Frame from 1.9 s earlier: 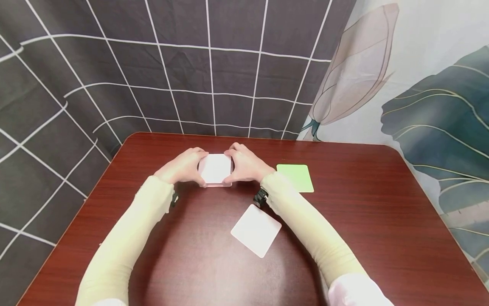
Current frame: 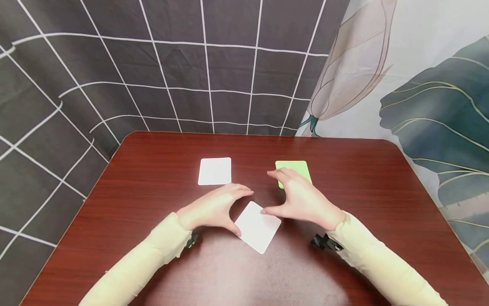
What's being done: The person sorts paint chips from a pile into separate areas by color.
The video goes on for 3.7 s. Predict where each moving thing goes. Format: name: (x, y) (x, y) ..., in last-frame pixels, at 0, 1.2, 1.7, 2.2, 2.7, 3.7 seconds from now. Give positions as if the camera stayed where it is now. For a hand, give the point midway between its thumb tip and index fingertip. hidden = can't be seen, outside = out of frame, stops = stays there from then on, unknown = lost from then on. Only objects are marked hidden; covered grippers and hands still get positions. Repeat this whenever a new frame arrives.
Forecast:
white square paint chip: (257, 227) (260, 223) (259, 223) (258, 220) (236, 178) (215, 171)
left hand: (250, 214) (257, 224) (258, 225) (257, 223) (234, 180) (212, 171)
right hand: (269, 192) (273, 228) (271, 228) (270, 223) (249, 179) (227, 171)

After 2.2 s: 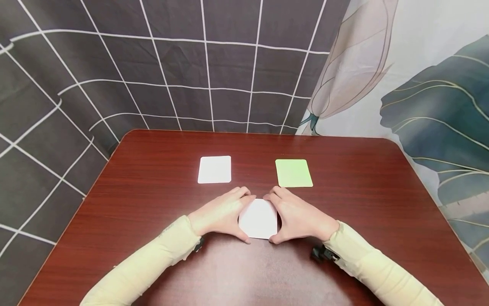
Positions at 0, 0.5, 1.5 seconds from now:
white square paint chip: (258, 218) (236, 177) (215, 170)
left hand: (257, 221) (234, 179) (212, 170)
right hand: (270, 222) (249, 178) (227, 170)

